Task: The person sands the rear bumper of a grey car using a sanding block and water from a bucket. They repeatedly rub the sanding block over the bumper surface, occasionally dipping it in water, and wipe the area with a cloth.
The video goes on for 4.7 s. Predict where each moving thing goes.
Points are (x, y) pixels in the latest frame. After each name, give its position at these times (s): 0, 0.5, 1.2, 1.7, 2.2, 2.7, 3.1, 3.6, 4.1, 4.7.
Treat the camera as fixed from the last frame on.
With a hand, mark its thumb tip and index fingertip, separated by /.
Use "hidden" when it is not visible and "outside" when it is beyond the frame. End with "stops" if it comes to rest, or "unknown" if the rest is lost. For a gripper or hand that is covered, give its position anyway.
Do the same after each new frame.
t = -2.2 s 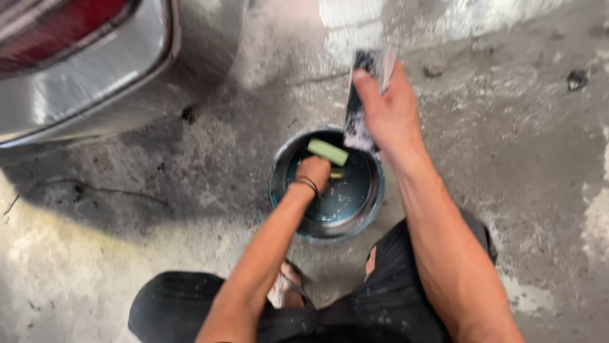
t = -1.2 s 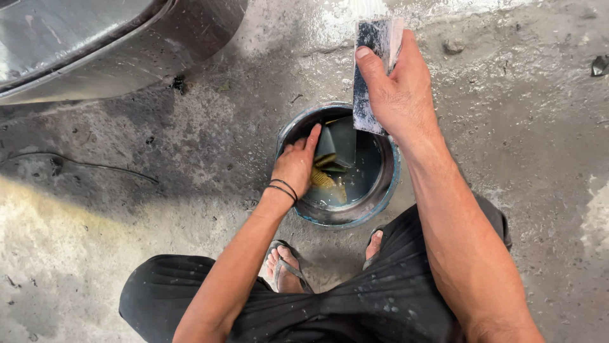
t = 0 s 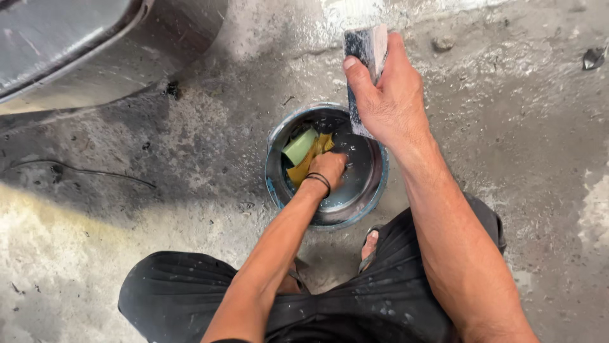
sanding block wrapped in dark sandpaper: (365, 80) (369, 72) (349, 78) (368, 69) (329, 47) (345, 39) (237, 80) (314, 48) (354, 69) (362, 91)
bunch of wet grey and yellow sandpaper pieces: (309, 160) (297, 168) (304, 160) (304, 160) (304, 160) (304, 160) (304, 160) (295, 159) (308, 177) (316, 186)
left hand: (341, 170)/(346, 159) (289, 181)/(302, 158) (319, 180)/(309, 140) (348, 172)/(332, 152) (346, 171)/(342, 150) (338, 158)/(334, 154) (309, 187)/(308, 178) (333, 182)/(339, 166) (315, 184)/(316, 166) (321, 213)/(323, 175)
right hand: (350, 59)/(371, 47) (354, 54)/(374, 41) (336, 64)/(359, 42) (355, 57)/(376, 42) (317, 59)/(341, 47) (327, 50)/(351, 44) (252, 98)/(259, 80) (312, 75)/(326, 55) (341, 83)/(366, 67) (360, 79)/(380, 62)

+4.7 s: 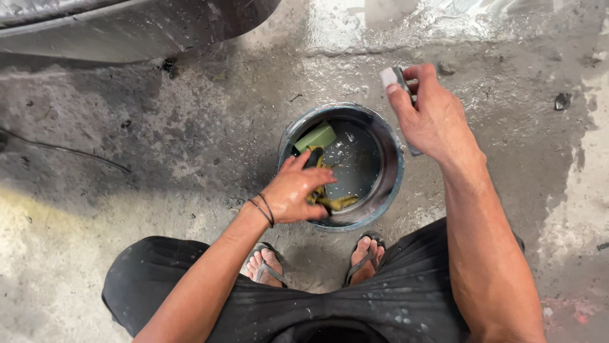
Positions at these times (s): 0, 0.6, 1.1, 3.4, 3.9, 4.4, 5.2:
sanding block wrapped in dark sandpaper: (400, 100) (397, 83) (398, 85) (379, 115) stops
bunch of wet grey and yellow sandpaper pieces: (322, 189) (294, 182) (313, 186) (358, 115) (336, 170) (358, 166) (346, 159)
left hand: (328, 216)/(331, 179) (359, 166)/(356, 156) (322, 172)/(320, 161) (360, 127)/(358, 114) (311, 138)/(300, 126) (327, 158)/(345, 152) (338, 194)/(322, 151)
right hand: (393, 88)/(409, 76) (389, 72)/(404, 63) (387, 70)/(400, 59) (322, 174)/(323, 164) (366, 185)/(356, 175) (391, 169)/(376, 153) (349, 189)/(364, 175)

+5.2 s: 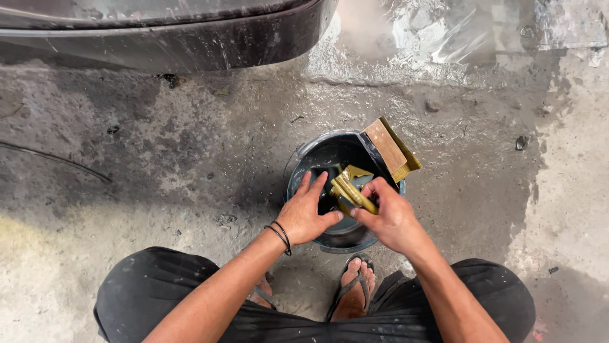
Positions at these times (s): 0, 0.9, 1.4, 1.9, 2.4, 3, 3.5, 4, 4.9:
sanding block wrapped in dark sandpaper: (387, 149) (387, 149) (387, 149) (387, 149) (387, 149) (387, 149) (387, 149) (387, 149) (377, 134)
yellow-backed sandpaper sheet: (356, 193) (348, 176) (338, 173) (331, 176) (327, 172) (314, 154) (325, 152) (327, 143) (294, 145)
bunch of wet grey and yellow sandpaper pieces: (350, 183) (341, 191) (329, 202) stops
left hand: (339, 216)/(324, 174) (341, 195)/(337, 171) (331, 170)/(335, 164) (330, 174)/(330, 151) (320, 162)/(326, 144) (306, 151)/(312, 159) (302, 142)/(310, 133) (300, 145)/(305, 135) (282, 132)/(296, 135)
right hand: (352, 212)/(365, 199) (361, 196)/(361, 184) (347, 187)/(343, 178) (333, 187)/(336, 179) (333, 176)/(337, 163) (308, 173)/(319, 141) (319, 148)/(324, 139) (343, 135)/(340, 127) (365, 156)/(394, 133)

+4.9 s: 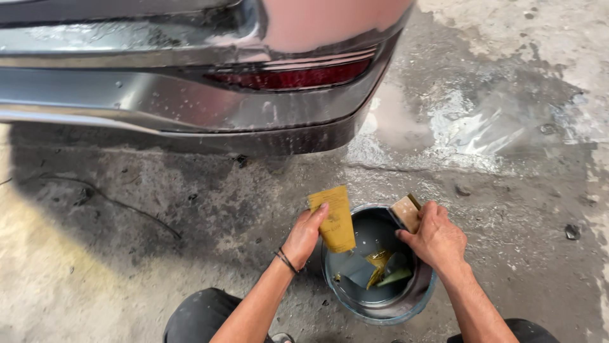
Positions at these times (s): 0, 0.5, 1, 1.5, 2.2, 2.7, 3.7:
sanding block wrapped in dark sandpaper: (409, 213) (398, 221) (387, 258) (384, 244) (379, 218) (358, 227) (347, 237)
yellow-backed sandpaper sheet: (334, 218) (346, 223) (352, 257) (352, 242) (353, 215) (341, 219) (325, 237)
left hand: (325, 207)/(336, 211) (336, 209)/(349, 205) (357, 243)/(358, 246) (365, 252)/(361, 254) (347, 208)/(359, 191) (337, 220)/(351, 193) (331, 237)/(331, 207)
right hand: (398, 233)/(425, 214) (420, 211)/(392, 200) (384, 243)/(377, 234) (359, 239)/(365, 239) (373, 226)/(387, 197) (348, 242)/(367, 208) (340, 245)/(347, 209)

